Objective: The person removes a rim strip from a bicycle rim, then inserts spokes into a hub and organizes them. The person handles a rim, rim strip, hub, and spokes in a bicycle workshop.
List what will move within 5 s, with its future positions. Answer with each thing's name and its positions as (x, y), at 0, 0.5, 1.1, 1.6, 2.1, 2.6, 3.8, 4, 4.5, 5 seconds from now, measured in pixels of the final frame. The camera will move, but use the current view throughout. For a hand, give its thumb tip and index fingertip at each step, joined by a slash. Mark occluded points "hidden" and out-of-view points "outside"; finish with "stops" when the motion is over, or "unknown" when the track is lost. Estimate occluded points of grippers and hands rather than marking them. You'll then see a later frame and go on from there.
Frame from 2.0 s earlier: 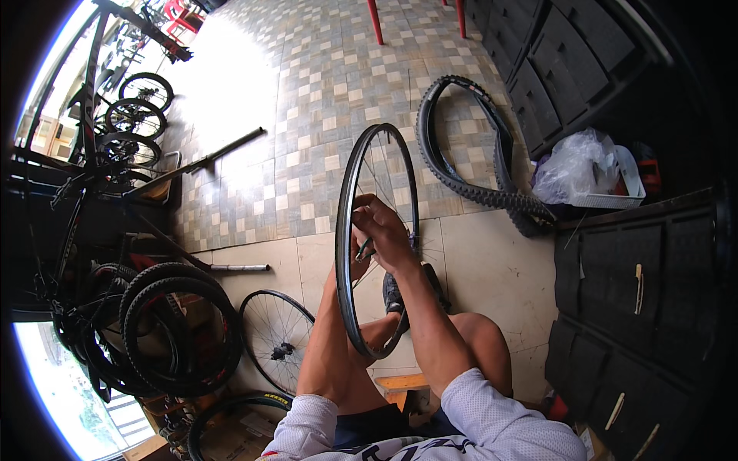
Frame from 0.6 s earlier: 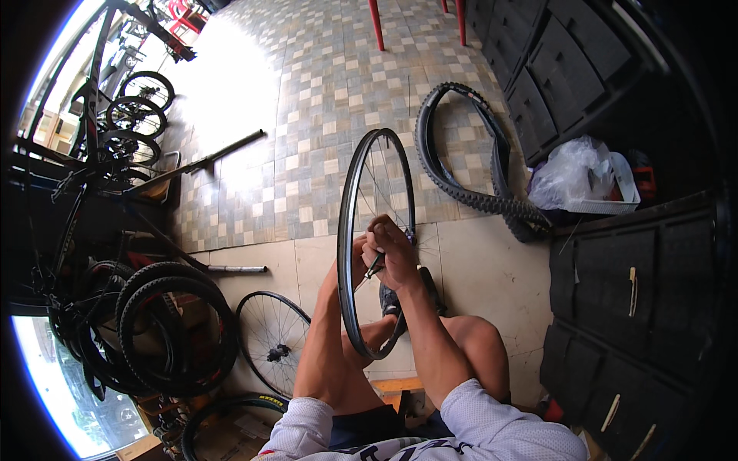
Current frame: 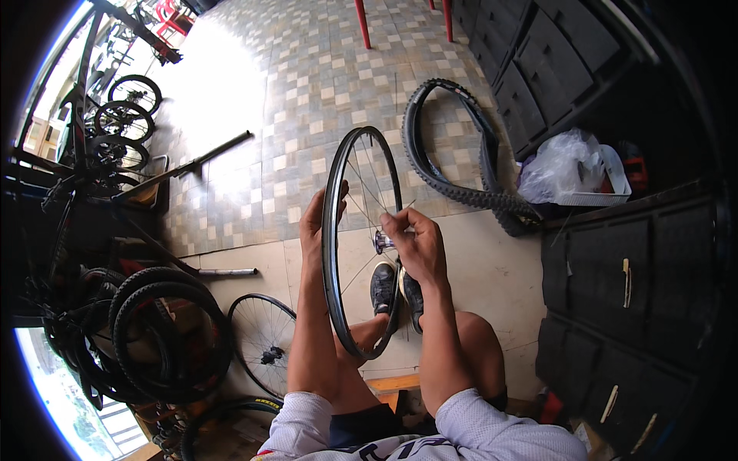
purple hub with spokes: (384, 241) (386, 244) (386, 246) (393, 245) (380, 245) (383, 243) (389, 244) (396, 244) stops
left hand: (339, 206)/(336, 184) (285, 200)/(306, 221) (318, 199)/(320, 197) (346, 193)/(347, 179) (350, 184)/(352, 182) (366, 178)/(368, 169) (352, 186)/(352, 177) (364, 179)/(359, 175) (359, 180)/(355, 172) (367, 184)/(367, 180)
right hand: (382, 219)/(387, 232) (357, 209)/(365, 203) (343, 207)/(357, 212) (353, 211)/(367, 218) (355, 205)/(368, 210) (370, 199)/(373, 201) (356, 207)/(367, 214) (362, 205)/(372, 209) (360, 207)/(370, 212) (367, 205)/(377, 211)

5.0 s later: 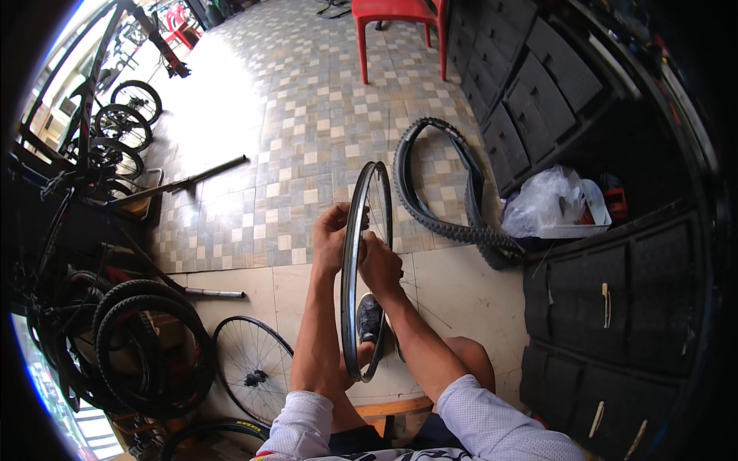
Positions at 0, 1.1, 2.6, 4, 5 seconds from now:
black bicycle rim: (367, 271) (366, 273) (349, 274) stops
purple hub with spokes: (386, 275) (383, 277) (362, 279) (352, 279) (356, 278)
left hand: (360, 216)/(360, 213) (367, 217)/(366, 219) (318, 247)/(332, 243) (328, 243)/(329, 238) (343, 243)/(336, 240)
right hand: (359, 237)/(368, 242) (363, 242)/(370, 246) (351, 265)/(361, 263) (345, 258)/(354, 262) (351, 257)/(361, 261)

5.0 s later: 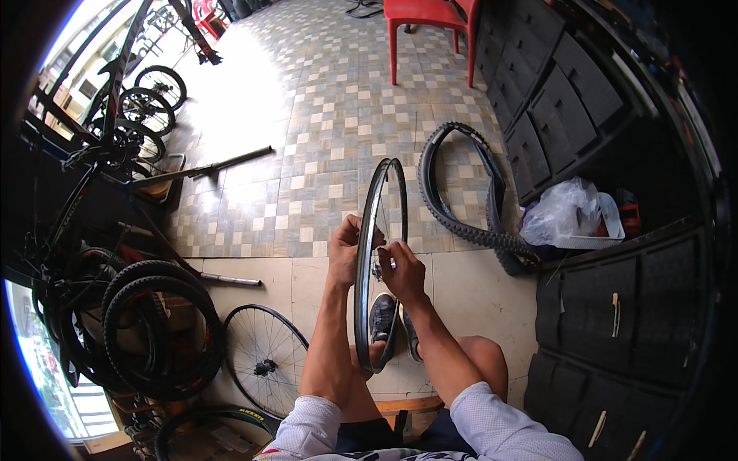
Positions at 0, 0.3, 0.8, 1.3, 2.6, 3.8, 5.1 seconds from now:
small metal pliers: (392, 264) (394, 262) (403, 240) (388, 272) (383, 269) (390, 274) (393, 273)
left hand: (376, 235)/(369, 232) (371, 235)/(375, 235) (385, 245)/(391, 247) (381, 256)/(383, 263) (380, 252)/(381, 259) (387, 253)/(390, 260) (390, 254)/(394, 260)
right hand: (380, 250)/(389, 254) (382, 247)/(391, 252) (398, 242)/(398, 235) (379, 245)/(377, 231) (382, 231)/(374, 233) (388, 232)/(381, 233) (394, 234)/(388, 238)

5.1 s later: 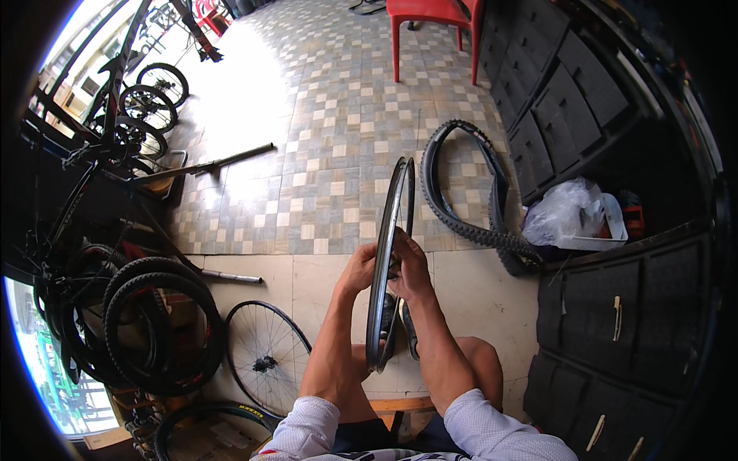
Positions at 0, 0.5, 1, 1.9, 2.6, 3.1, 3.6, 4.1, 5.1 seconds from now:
left hand: (392, 252)/(396, 258) (395, 251)/(399, 255) (393, 252)/(398, 256) (393, 254)/(397, 259) (366, 226)/(363, 222) (373, 212)/(374, 206) (386, 209)/(380, 209) (383, 213)/(382, 210) (390, 212)/(395, 211)
right hand: (396, 232)/(391, 236) (397, 229)/(392, 239) (394, 231)/(389, 236) (397, 232)/(388, 237) (364, 274)/(369, 283) (377, 236)/(379, 230) (382, 234)/(381, 231) (386, 242)/(385, 239) (385, 241)/(385, 238)

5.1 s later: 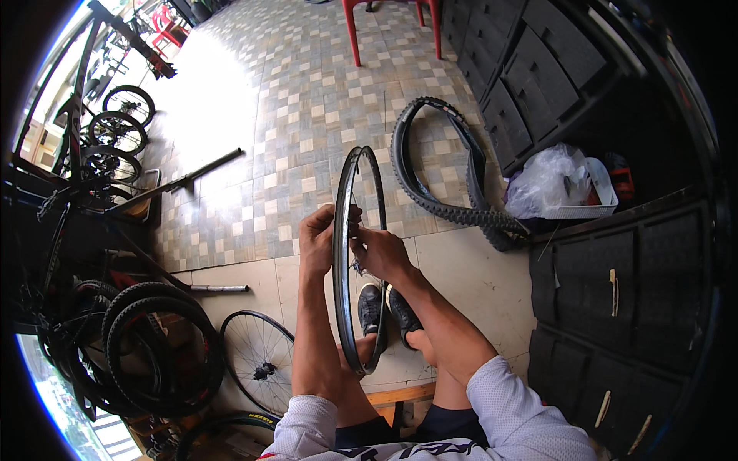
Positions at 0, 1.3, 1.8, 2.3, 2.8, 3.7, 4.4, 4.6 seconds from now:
purple hub with spokes: (364, 265) (368, 265) (370, 264) (363, 244) (365, 256) (369, 263) (476, 261) (612, 348)
small metal pliers: hidden hidden hidden hidden hidden hidden (514, 268) (640, 357)
left hand: (349, 211)/(355, 209) (360, 213)/(353, 209) (362, 213)/(346, 208) (346, 202)/(344, 192) (353, 202)/(343, 202) (342, 204)/(349, 195) (355, 224)/(348, 207) (376, 215)/(364, 206)
right hand: (352, 239)/(352, 236) (354, 244)/(354, 240) (365, 241)/(364, 240) (364, 237)/(368, 231) (362, 238)/(363, 237) (362, 242)/(365, 241) (530, 229)/(516, 222) (672, 333)/(665, 321)

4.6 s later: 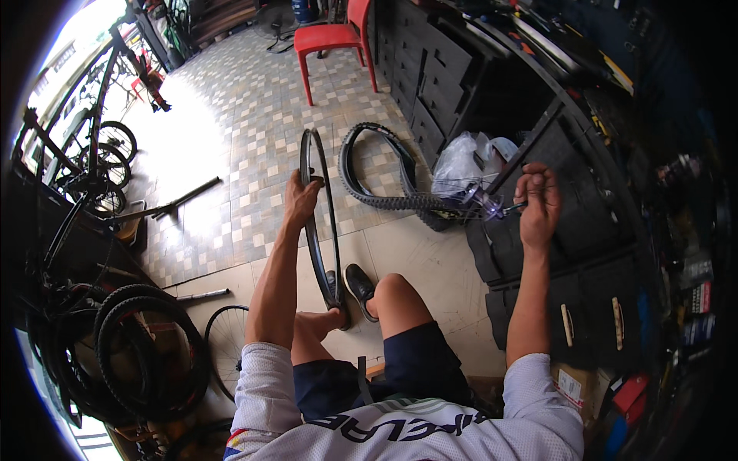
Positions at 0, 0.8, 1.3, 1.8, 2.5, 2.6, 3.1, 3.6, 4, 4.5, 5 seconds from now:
black bicycle rim: (323, 228) (453, 235) (478, 274) (486, 274) (501, 269) stops
purple hub with spokes: (484, 203) (558, 394) (555, 405) (556, 397) (590, 353) (558, 312) (336, 183) (332, 219) (327, 238) (325, 254) (326, 250)
small metal pliers: (519, 205) (591, 387) (583, 410) (586, 410) (666, 348) (664, 343) (639, 180) hidden hidden hidden hidden
left hand: (321, 180)/(314, 179) (494, 233)/(479, 222) (525, 265)/(513, 253) (535, 275)/(518, 257) (549, 364)/(566, 291) (537, 337)/(543, 285) (334, 203)/(308, 200) (329, 239)/(308, 232) (323, 262)/(309, 240) (292, 273)/(290, 264) (319, 252)/(322, 241)
right hand: (535, 176)/(523, 171) (611, 366)/(601, 365) (592, 393)/(584, 393) (609, 393)/(601, 393) unknown

